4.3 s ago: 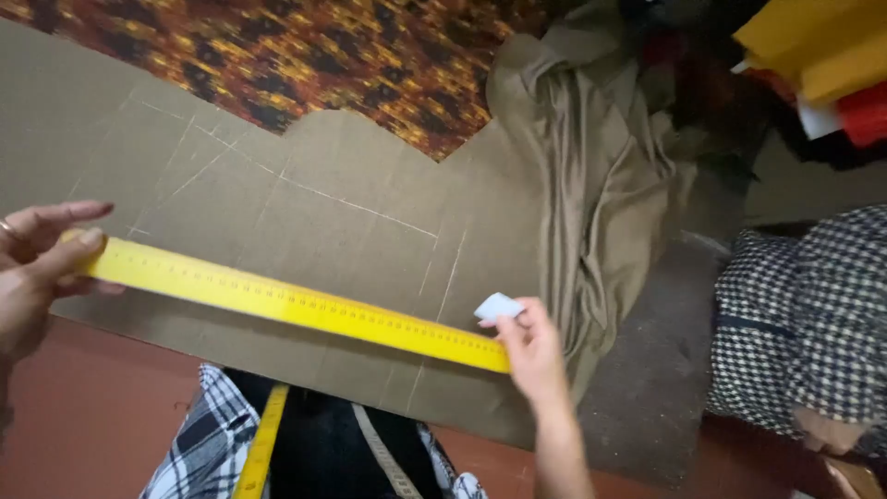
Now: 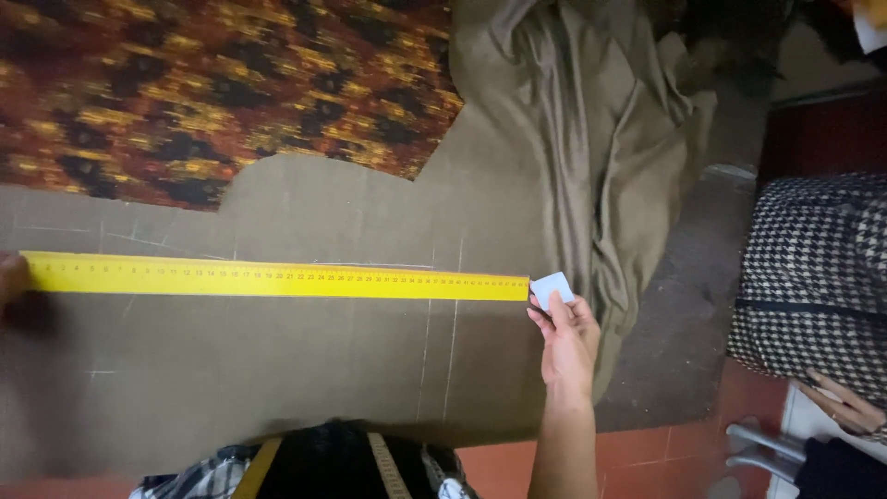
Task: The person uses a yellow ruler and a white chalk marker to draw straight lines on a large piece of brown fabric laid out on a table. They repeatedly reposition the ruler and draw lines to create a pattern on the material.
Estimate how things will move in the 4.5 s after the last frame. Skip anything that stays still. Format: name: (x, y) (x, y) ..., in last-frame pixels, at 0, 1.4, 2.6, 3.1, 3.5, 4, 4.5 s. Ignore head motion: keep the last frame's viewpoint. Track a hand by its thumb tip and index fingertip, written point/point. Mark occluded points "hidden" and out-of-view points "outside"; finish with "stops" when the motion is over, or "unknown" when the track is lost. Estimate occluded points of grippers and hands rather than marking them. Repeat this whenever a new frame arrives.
yellow ruler: (277, 280) (277, 282) (266, 280) (270, 289) (244, 418) (42, 495) outside
white tailor's chalk: (552, 291) (546, 282) (533, 289) (504, 346) (446, 369) (293, 436) outside
right hand: (553, 293)/(554, 298) (548, 288)/(549, 289) (537, 288)/(529, 292) (506, 355)/(507, 349) (449, 379)/(450, 372) (292, 450)/(297, 435) outside

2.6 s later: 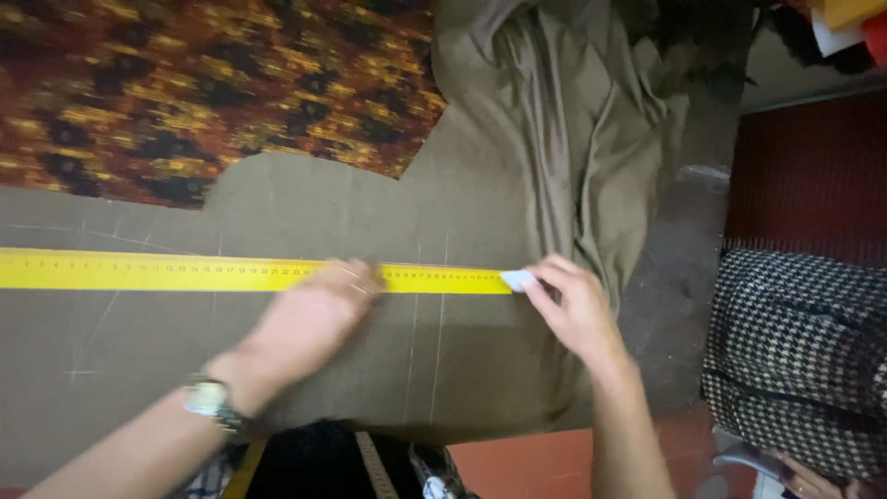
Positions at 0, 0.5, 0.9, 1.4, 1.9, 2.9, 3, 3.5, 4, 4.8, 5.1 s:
yellow ruler: (256, 274) (260, 284) (236, 411) (31, 487) outside outside outside (90, 474) (136, 472) (146, 459) (145, 459)
white tailor's chalk: (520, 280) (493, 338) (437, 359) (285, 426) outside (278, 293) (270, 281) (199, 270) (184, 258) (178, 271) (177, 275)
left hand: (362, 303)/(369, 297) (254, 294)/(260, 267) (248, 407)/(224, 404) outside outside outside outside (84, 468)/(72, 419) (149, 442)/(119, 401) (155, 433)/(132, 393) (153, 430)/(130, 390)
right hand: (524, 279)/(516, 284) (494, 346)/(496, 340) (439, 369)/(440, 362) (284, 439)/(289, 425) outside (277, 301)/(287, 271) (272, 283)/(277, 257) (199, 273)/(192, 256) (183, 267)/(188, 255) (171, 281)/(170, 263) (170, 283)/(164, 269)

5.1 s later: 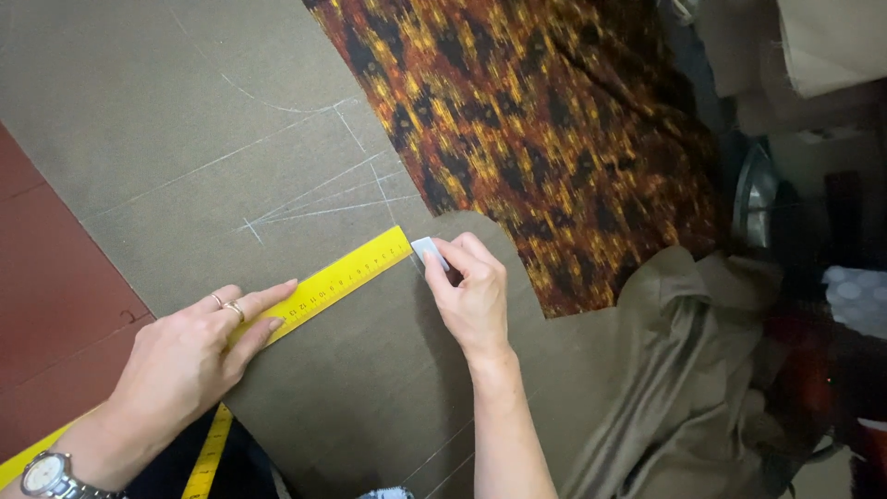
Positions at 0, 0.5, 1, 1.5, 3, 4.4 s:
yellow ruler: (243, 342) (228, 346) (270, 365) (273, 365) (301, 408) (331, 447)
white tailor's chalk: (430, 254) (465, 286) (449, 273) (445, 275) (468, 309) (493, 345)
left hand: (275, 327)/(290, 281) (262, 342)/(275, 293) (295, 362)/(309, 313) (297, 359)/(311, 315) (325, 397)/(336, 346) (353, 432)/(364, 386)
right hand: (424, 255)/(424, 241) (463, 282)/(458, 285) (448, 275)/(447, 267) (439, 279)/(439, 266) (466, 311)/(464, 296) (496, 346)/(495, 342)

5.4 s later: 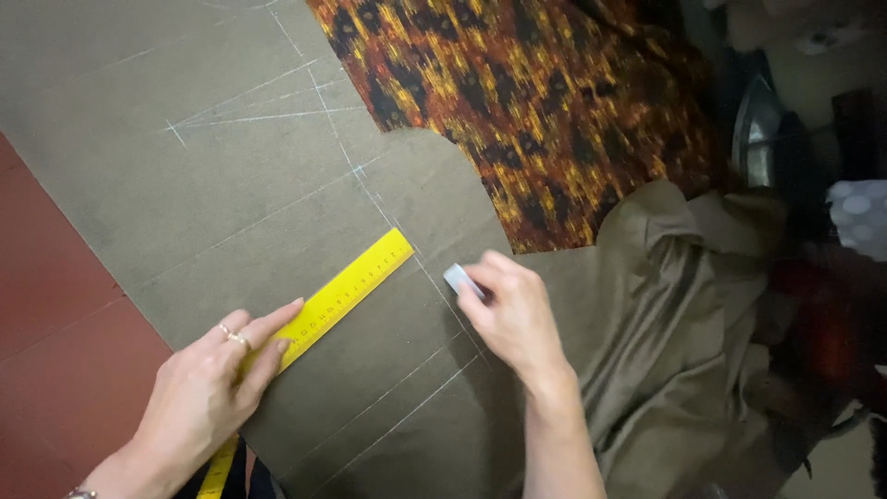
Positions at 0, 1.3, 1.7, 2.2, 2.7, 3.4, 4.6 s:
yellow ruler: (261, 360) (296, 384) (306, 403) (323, 417) (328, 417) (344, 432) (358, 448)
white tailor's chalk: (463, 283) (453, 277) (509, 332) (483, 316) (495, 335) (501, 334) (513, 359)
left hand: (280, 349)/(295, 304) (312, 374)/(330, 331) (319, 393)/(338, 348) (337, 405)/(353, 362) (341, 408)/(357, 364) (355, 424)/(372, 378) (370, 439)/(387, 396)
right hand: (456, 275)/(475, 301) (452, 278)/(448, 271) (509, 329)/(507, 330) (486, 317)/(483, 313) (495, 334)/(498, 348) (502, 336)/(498, 330) (514, 360)/(508, 352)

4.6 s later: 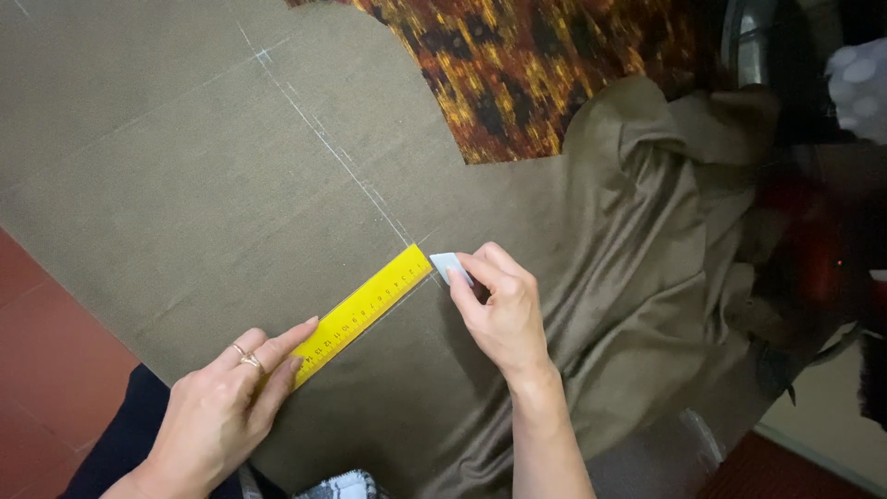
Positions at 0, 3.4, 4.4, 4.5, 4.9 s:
yellow ruler: (273, 376) outside outside outside outside
white tailor's chalk: (450, 269) outside outside outside outside
right hand: (451, 270)/(446, 262) outside outside outside outside

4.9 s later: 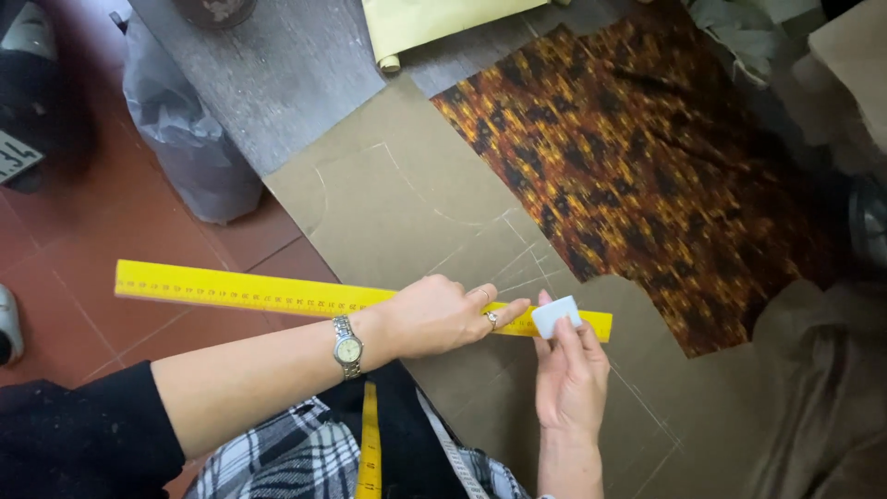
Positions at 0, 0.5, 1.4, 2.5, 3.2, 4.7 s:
yellow ruler: (363, 302) (342, 275) (351, 255) (359, 249) (405, 277) (390, 216)
white tailor's chalk: (557, 317) (605, 338) (603, 308) (593, 294) (662, 322) (528, 299)
left hand: (474, 317)/(527, 300) (458, 293)/(511, 272) (463, 273)/(513, 256) (481, 271)/(532, 252) (421, 297)/(432, 254) (283, 152)/(292, 128)
right hand: (564, 322)/(567, 313) (610, 339)/(611, 336) (596, 320)/(608, 298) (589, 304)/(589, 290) (654, 333)/(664, 324) (533, 304)/(533, 306)

